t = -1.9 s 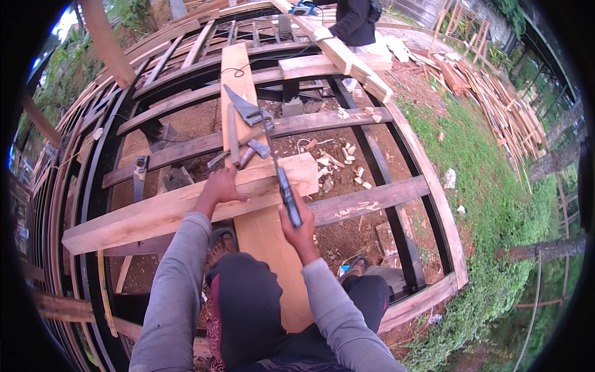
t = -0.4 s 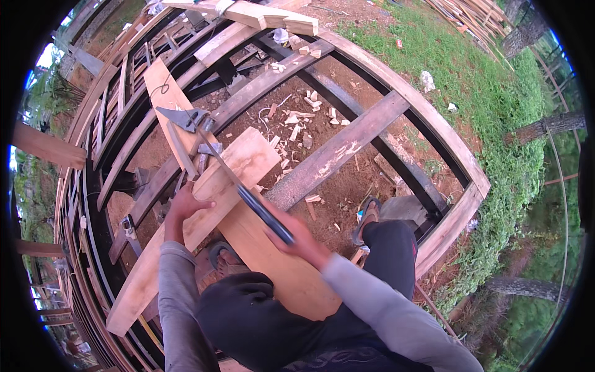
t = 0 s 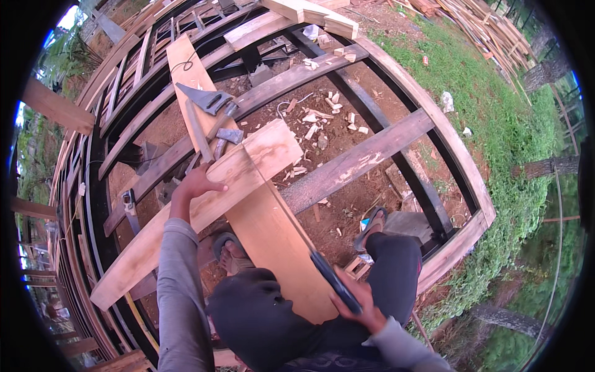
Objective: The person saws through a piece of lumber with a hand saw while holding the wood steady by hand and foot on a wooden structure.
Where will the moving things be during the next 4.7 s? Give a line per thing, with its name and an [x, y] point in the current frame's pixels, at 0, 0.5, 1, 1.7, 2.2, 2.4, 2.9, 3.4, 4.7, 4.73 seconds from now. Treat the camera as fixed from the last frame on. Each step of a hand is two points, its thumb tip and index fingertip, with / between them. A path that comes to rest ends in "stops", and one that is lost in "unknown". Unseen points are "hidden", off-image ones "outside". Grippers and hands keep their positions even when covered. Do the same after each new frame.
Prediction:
hand saw with black and blue handle: [299, 231] [300, 234] [303, 237] [258, 171] [259, 174] [305, 238] [286, 225] [283, 217] [270, 180] [260, 170]
thick lumber beam with notched end: [195, 212] [186, 215] [198, 211] [187, 231] [188, 236] [183, 233] [168, 240] [169, 240] stops
left hand: [225, 191]/[208, 166] [228, 190]/[210, 164] [223, 191]/[205, 166] [239, 204]/[211, 177] [240, 210]/[214, 186] [239, 207]/[213, 180] [239, 204]/[214, 178] [235, 200]/[211, 176] [241, 203]/[215, 175] [242, 205]/[216, 177]
right hand: [325, 289]/[330, 261] [330, 290]/[334, 264] [327, 288]/[331, 259] [284, 222]/[288, 193] [281, 229]/[284, 198] [331, 296]/[335, 269] [324, 276]/[328, 248] [321, 271]/[328, 246] [308, 230]/[314, 206] [296, 215]/[301, 192]

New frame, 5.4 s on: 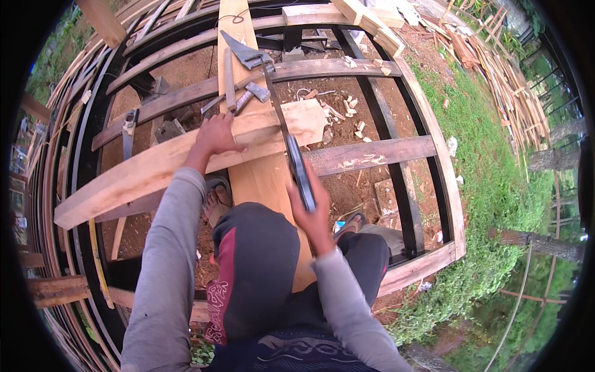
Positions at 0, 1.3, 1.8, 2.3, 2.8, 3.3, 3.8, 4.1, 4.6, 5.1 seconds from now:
hand saw with black and blue handle: [287, 138] [300, 195] [306, 203] [304, 201] [302, 195] [302, 192] [303, 194] [291, 113] [283, 112] [284, 118]
thick lumber beam with notched end: [184, 158] [184, 149] [181, 149] [180, 149] [200, 142] stops
left hand: [244, 149]/[229, 117] [241, 144]/[229, 113] [241, 140]/[229, 113] [238, 136]/[229, 114] [232, 134]/[226, 114] [231, 134]/[224, 107] [234, 138]/[225, 107] [240, 140]/[229, 107] [241, 134]/[229, 107] [239, 134]/[228, 108]
right hand: [295, 196]/[309, 170] [303, 251]/[318, 225] [311, 258]/[325, 234] [315, 263]/[326, 238] [303, 259]/[318, 232] [300, 254]/[320, 225] [303, 257]/[322, 229] [286, 166]/[304, 140] [282, 171]/[297, 144] [283, 175]/[298, 148]

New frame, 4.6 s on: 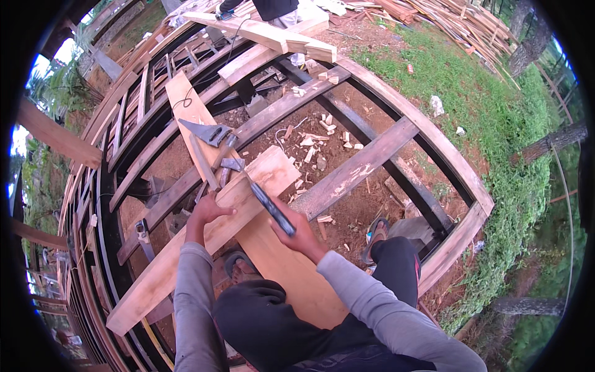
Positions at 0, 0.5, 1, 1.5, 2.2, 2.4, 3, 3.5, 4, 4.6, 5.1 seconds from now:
hand saw with black and blue handle: [251, 182] [255, 187] [262, 195] [274, 218] [272, 203] [274, 206] [273, 211] [274, 209] [272, 206] [279, 208] [301, 213]
thick lumber beam with notched end: [205, 234] [204, 234] [207, 234] [194, 256] [194, 262] [189, 273] [181, 310] [181, 310] [181, 310] [201, 256] [220, 266]
left hand: [233, 212]/[212, 191] [230, 212]/[212, 192] [233, 216]/[213, 194] [244, 224]/[218, 204] [246, 230]/[216, 204] [224, 224]/[222, 218] unknown
right hand: [275, 231]/[276, 203] [279, 234]/[279, 206] [287, 241]/[288, 212] [310, 268]/[310, 239] [292, 244]/[292, 220] [295, 242]/[295, 219] [298, 243]/[296, 225] [297, 243]/[296, 221] [296, 244]/[295, 221] [312, 259]/[313, 233] [340, 290]/[340, 267]

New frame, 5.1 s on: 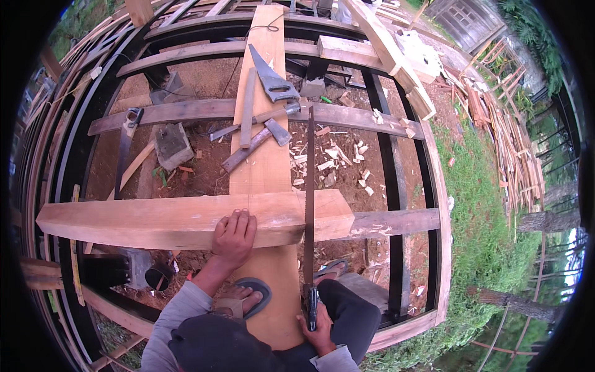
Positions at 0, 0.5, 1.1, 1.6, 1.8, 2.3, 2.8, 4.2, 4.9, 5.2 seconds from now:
hand saw with black and blue handle: [310, 228] [301, 248] [312, 232] [310, 282] [332, 248] [334, 267] [329, 285] [324, 280] [325, 273] [324, 241]
thick lumber beam with notched end: [195, 221] [195, 212] [183, 196] [185, 199] [200, 197] [199, 195] [198, 205] [200, 203] [189, 201] [190, 201]
left hand: [250, 237]/[249, 214] [251, 225]/[247, 195] [255, 207]/[246, 167] [257, 209]/[246, 170] [274, 209]/[264, 176] [282, 205]/[270, 168] [280, 214]/[269, 179] stops
right hand: [297, 317]/[311, 299] [289, 313]/[315, 284] [303, 292]/[326, 266] [310, 349]/[331, 329] [327, 329]/[349, 304] [328, 321]/[348, 297] [325, 333]/[344, 312] [318, 339]/[337, 319] [321, 329]/[341, 309] [319, 307]/[338, 286]

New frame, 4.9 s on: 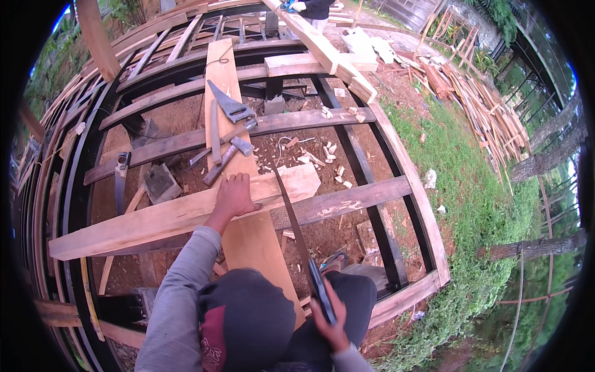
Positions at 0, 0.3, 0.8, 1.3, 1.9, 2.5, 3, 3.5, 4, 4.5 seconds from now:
hand saw with black and blue handle: [301, 244] [293, 217] [287, 196] [288, 177] [286, 192] [290, 218] [292, 204] [290, 180] [291, 180] [289, 192]
thick lumber beam with notched end: [184, 215] [185, 216] [184, 217] [185, 214] [187, 217] [187, 218] [193, 216] [197, 210] [198, 212] [192, 213]
right hand: [311, 297]/[324, 275] [304, 276]/[316, 254] [298, 249]/[308, 228] [294, 224]/[303, 205] [295, 242]/[306, 221] [306, 277]/[318, 255] [303, 260]/[313, 239] [296, 232]/[307, 211] [296, 226]/[306, 207] [298, 239]/[309, 219]

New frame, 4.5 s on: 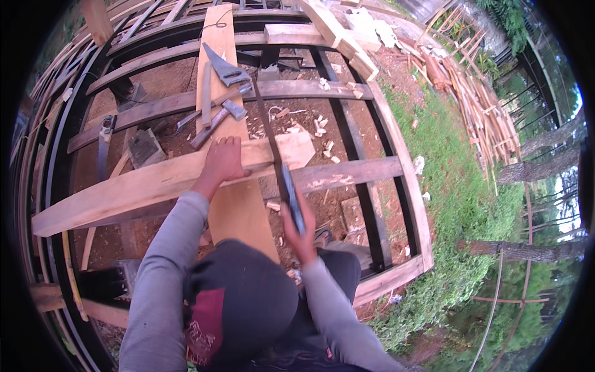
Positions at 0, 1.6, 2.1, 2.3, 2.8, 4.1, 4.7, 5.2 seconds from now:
hand saw with black and blue handle: [278, 160] [288, 157] [273, 142] [286, 192] [278, 170] [271, 152] stops
thick lumber beam with notched end: [172, 179] [183, 177] [151, 183] [150, 184] [146, 189] [148, 186] stops
right hand: [285, 210]/[297, 190] [290, 206]/[303, 185] [286, 193]/[295, 175] [298, 244]/[309, 225] [292, 221]/[302, 203] [274, 200]/[286, 180] stops

